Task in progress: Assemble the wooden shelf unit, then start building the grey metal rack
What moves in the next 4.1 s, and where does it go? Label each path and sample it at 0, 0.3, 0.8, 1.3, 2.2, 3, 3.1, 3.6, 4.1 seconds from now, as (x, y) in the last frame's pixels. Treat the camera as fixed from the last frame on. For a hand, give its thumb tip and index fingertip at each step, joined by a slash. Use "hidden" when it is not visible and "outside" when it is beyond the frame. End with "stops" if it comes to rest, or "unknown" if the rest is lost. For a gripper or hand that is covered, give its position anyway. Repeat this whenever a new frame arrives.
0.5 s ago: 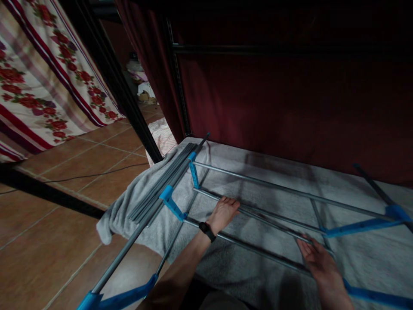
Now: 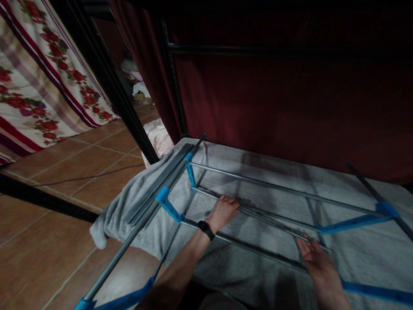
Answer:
pair of thin grey metal rods: (260, 216) (260, 215) (259, 214) (259, 214) (259, 212) (248, 200) stops
left hand: (239, 213)/(237, 210) (239, 211)/(238, 209) (239, 209)/(239, 207) (239, 209)/(239, 208) (239, 207)/(240, 206) (239, 199)/(241, 196) stops

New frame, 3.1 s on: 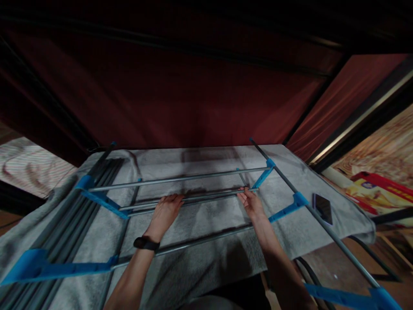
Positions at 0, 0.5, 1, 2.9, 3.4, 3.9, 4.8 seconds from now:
pair of thin grey metal rods: (192, 199) (193, 199) (194, 198) (203, 203) (190, 205) stops
left hand: (182, 202)/(184, 198) (183, 201)/(184, 198) (182, 201)/(184, 197) (166, 215)/(173, 210) (157, 218)/(163, 211) (160, 216)/(166, 211) (161, 216)/(166, 211)

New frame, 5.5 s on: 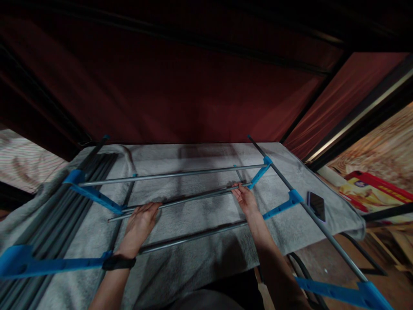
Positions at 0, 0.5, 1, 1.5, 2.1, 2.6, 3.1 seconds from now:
left hand: (156, 211)/(162, 205) (160, 209)/(161, 206) (160, 207)/(160, 206) (160, 207)/(160, 206) (160, 208)/(162, 205) (143, 212)/(148, 200) (81, 204)/(109, 200)
right hand: (239, 185)/(240, 186) (251, 192)/(256, 185) (250, 192)/(255, 183) (249, 191)/(254, 184) (239, 197)/(244, 186) (206, 198)/(197, 195) (204, 198)/(198, 195)

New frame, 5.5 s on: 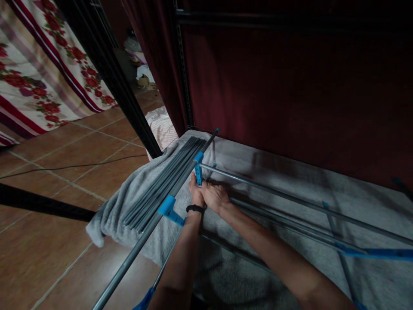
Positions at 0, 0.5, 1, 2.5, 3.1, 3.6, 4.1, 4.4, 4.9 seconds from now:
pair of thin grey metal rods: (263, 215) (263, 216) (264, 216) (287, 227) stops
right hand: (199, 189)/(203, 187) (197, 188)/(204, 185) (199, 185)/(201, 186) (231, 178)/(229, 172) (231, 180)/(228, 175) stops

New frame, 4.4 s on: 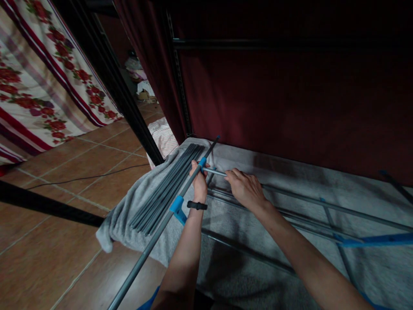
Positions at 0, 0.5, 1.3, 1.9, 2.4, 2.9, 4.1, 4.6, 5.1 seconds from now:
pair of thin grey metal rods: (281, 220) (281, 220) (281, 220) (281, 220) (281, 220) (281, 220) (281, 220) (281, 220) (270, 210)
grey metal rack frame with blue connectors: (250, 253) (251, 254) (255, 248) (258, 253) (258, 253) (257, 252) (257, 249) (257, 250) (251, 246)
right hand: (227, 179)/(226, 179) (227, 178)/(226, 178) (227, 177)/(225, 176) (229, 178)/(225, 174) (229, 179)/(225, 175) (229, 178)/(225, 176) (227, 175)/(225, 178) (224, 178)/(225, 171) (245, 208)/(237, 200)

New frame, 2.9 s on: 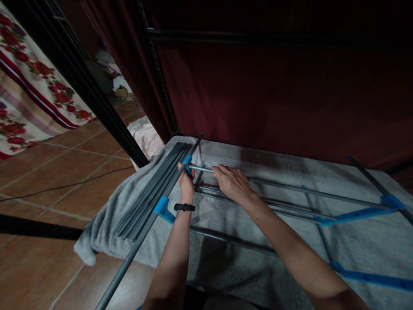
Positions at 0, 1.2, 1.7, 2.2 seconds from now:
pair of thin grey metal rods: (267, 207) (267, 207) (267, 207) (257, 202)
right hand: (215, 175)/(212, 173) (213, 172)/(212, 175) (210, 175)/(211, 168) (233, 202)/(225, 195)

